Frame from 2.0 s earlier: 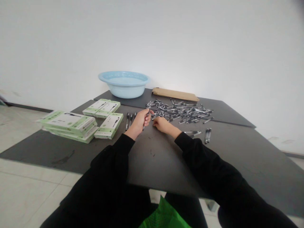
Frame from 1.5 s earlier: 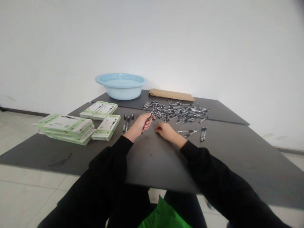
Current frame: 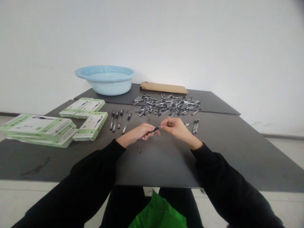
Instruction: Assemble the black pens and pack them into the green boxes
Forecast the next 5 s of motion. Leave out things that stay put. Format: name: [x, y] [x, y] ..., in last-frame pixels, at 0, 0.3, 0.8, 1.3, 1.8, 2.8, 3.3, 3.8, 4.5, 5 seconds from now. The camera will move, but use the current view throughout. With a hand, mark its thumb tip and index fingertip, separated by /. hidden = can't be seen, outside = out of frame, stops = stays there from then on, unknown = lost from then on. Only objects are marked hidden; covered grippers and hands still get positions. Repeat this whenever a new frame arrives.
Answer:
black gel pen: [153, 130] [154, 128] [155, 127] [155, 125] [154, 126] [156, 123] [156, 120] [156, 121] [158, 123] [158, 125]
clear pen cap with black clip: hidden hidden hidden hidden hidden hidden hidden hidden [185, 113] [171, 118]
left hand: [157, 130]/[158, 135] [159, 130]/[157, 134] [159, 128]/[159, 131] [157, 122]/[155, 127] [156, 122]/[157, 129] [158, 125]/[154, 132] [155, 123]/[154, 129] [155, 124]/[154, 129] [156, 125]/[155, 131] [157, 127]/[157, 131]
right hand: [160, 127]/[161, 128] [162, 125]/[162, 124] [163, 121]/[162, 122] [163, 119]/[164, 121] [164, 118]/[165, 121] [165, 117]/[165, 120] unknown

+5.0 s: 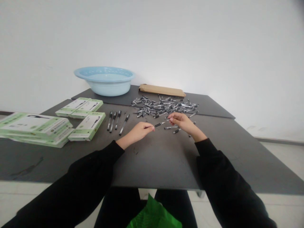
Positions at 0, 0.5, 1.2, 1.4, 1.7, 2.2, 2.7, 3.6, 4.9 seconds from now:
black gel pen: [155, 126] [156, 127] [155, 126] [151, 121] [110, 118] hidden hidden hidden [103, 124]
black gel pen: [171, 127] [171, 127] [171, 127] [171, 127] [171, 127] [171, 127] [171, 127] [172, 127] [152, 123]
clear pen cap with black clip: [168, 120] [165, 124] [162, 123] [158, 117] hidden hidden hidden hidden hidden
left hand: [155, 128]/[155, 133] [155, 129]/[155, 134] [153, 128]/[153, 133] [147, 122]/[147, 127] [116, 120]/[116, 122] [124, 119]/[117, 114] [119, 121]/[115, 115] [129, 117]/[123, 108] [150, 127]/[153, 126]
right hand: [169, 120]/[168, 119] [164, 123]/[163, 123] [161, 123]/[160, 123] [162, 120]/[160, 118] [161, 127]/[158, 128] [158, 131]/[155, 133] [157, 133]/[154, 135] [179, 126]/[176, 125] [177, 113]/[175, 113]

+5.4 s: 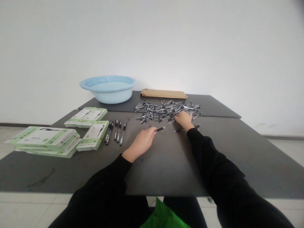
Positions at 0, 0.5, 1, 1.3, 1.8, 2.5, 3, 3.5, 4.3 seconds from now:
black gel pen: [157, 130] [153, 128] [157, 133] [158, 132] [156, 131] [132, 122] [133, 122] [138, 125] [150, 132]
thin pen ink refill: [173, 121] [173, 121] [172, 121] [172, 121] [161, 121] hidden hidden hidden hidden
left hand: [154, 133]/[157, 132] [153, 130]/[155, 131] [157, 133]/[158, 136] [157, 133]/[159, 136] [154, 130]/[156, 134] [137, 120]/[140, 122] [138, 121]/[141, 122] [143, 124]/[146, 125] [152, 132]/[156, 131]
right hand: [177, 117]/[178, 118] [176, 116]/[173, 115] [178, 113]/[179, 113] [179, 114]/[179, 113] [166, 127]/[162, 126] [144, 122]/[140, 122] [145, 127]/[144, 128] [153, 137]/[151, 137] [163, 124]/[163, 124]

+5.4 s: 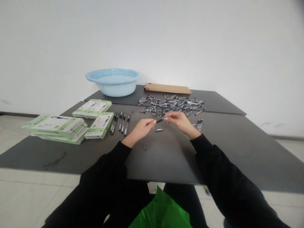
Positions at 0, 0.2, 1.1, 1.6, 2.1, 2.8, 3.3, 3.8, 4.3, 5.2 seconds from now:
black gel pen: [156, 122] [155, 122] [152, 128] [154, 127] [154, 127] [156, 125] [152, 120] [153, 124] [154, 124] [156, 127]
clear pen cap with black clip: [159, 130] [159, 130] [159, 130] [159, 130] [159, 130] [159, 130] [159, 130] [166, 117] [165, 119] [163, 125]
left hand: [156, 122]/[157, 127] [157, 124]/[157, 124] [157, 120]/[160, 127] [158, 123]/[158, 128] [158, 124]/[156, 128] [159, 125]/[158, 128] [152, 122]/[153, 126] [154, 127]/[155, 129] [154, 127]/[156, 129] [155, 129]/[154, 134]
right hand: [164, 119]/[164, 119] [164, 118]/[164, 118] [161, 118]/[162, 121] [161, 119]/[161, 122] [160, 119]/[161, 121] [162, 117]/[162, 119] [161, 131]/[160, 130] [168, 118]/[166, 117] [167, 119]/[165, 118] [163, 124]/[161, 125]

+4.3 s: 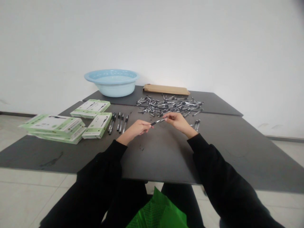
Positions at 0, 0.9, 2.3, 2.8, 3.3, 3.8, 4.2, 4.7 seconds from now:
black gel pen: [152, 125] [154, 127] [111, 119] hidden hidden hidden hidden hidden
thin pen ink refill: hidden hidden hidden hidden hidden hidden [165, 92] [169, 115]
left hand: [151, 127]/[154, 130] [153, 129]/[151, 134] [129, 121]/[122, 116] [147, 121]/[151, 121] [157, 133]/[157, 136] [163, 141]/[159, 139] [156, 134]/[161, 134] [161, 125]/[163, 122]
right hand: [164, 119]/[163, 119] [161, 125]/[159, 125] [159, 129]/[155, 129] [162, 118]/[158, 118] [168, 94]/[167, 95] [161, 95]/[162, 95] [164, 84]/[165, 88] [172, 111]/[173, 113]

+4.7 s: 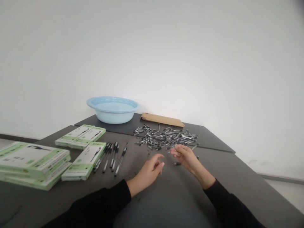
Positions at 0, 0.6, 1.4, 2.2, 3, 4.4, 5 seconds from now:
thin pen ink refill: [172, 151] [150, 156] [151, 159] [158, 156] [164, 163] [179, 157] hidden
clear pen barrel with black grip: hidden hidden hidden [164, 168] [161, 185] [161, 171] [161, 165]
left hand: [163, 163]/[165, 159] [148, 147]/[152, 155] [151, 152]/[153, 161] [159, 153]/[165, 154] [165, 168]/[163, 178] [163, 177]/[174, 179] [164, 172]/[171, 175]
right hand: [174, 147]/[175, 149] [161, 152]/[161, 154] [158, 127]/[160, 127] [164, 165]/[166, 169] [163, 166]/[165, 173] [182, 153]/[177, 159] [171, 161]/[167, 155]

